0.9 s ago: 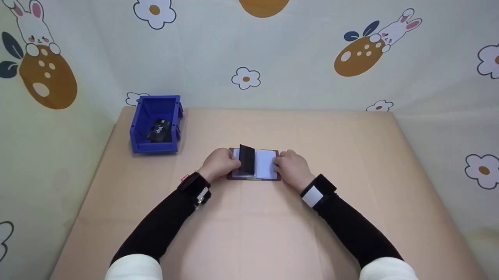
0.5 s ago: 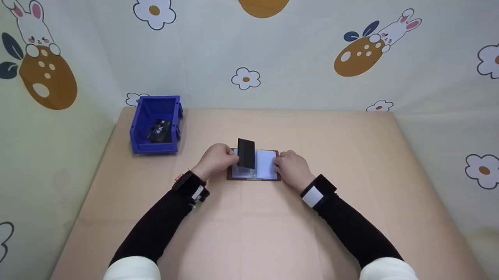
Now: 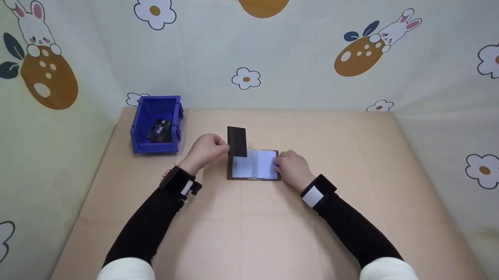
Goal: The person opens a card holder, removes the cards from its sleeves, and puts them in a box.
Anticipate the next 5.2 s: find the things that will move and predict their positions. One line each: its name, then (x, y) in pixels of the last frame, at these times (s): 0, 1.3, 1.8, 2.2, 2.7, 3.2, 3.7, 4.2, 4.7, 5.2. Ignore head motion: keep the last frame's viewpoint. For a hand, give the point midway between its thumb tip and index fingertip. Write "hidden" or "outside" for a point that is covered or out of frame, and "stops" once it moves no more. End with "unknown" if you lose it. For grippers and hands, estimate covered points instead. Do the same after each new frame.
black card: (237, 142) (163, 115) (160, 122) (161, 132) stops
left hand: (218, 152) (144, 128) (138, 132) (138, 131) (145, 133) (192, 143) (222, 164) (230, 175) stops

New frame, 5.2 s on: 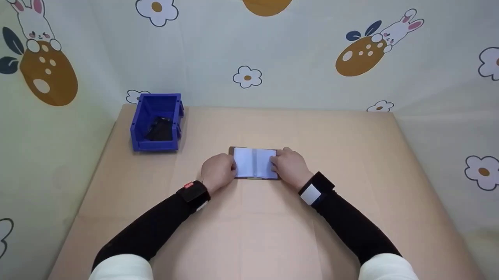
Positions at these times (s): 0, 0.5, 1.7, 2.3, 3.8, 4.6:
left hand: (230, 174) (229, 174) (245, 173) (233, 167) (227, 172) (227, 173)
right hand: (270, 168) (260, 168) (254, 168) (257, 167) (266, 169) (267, 168)

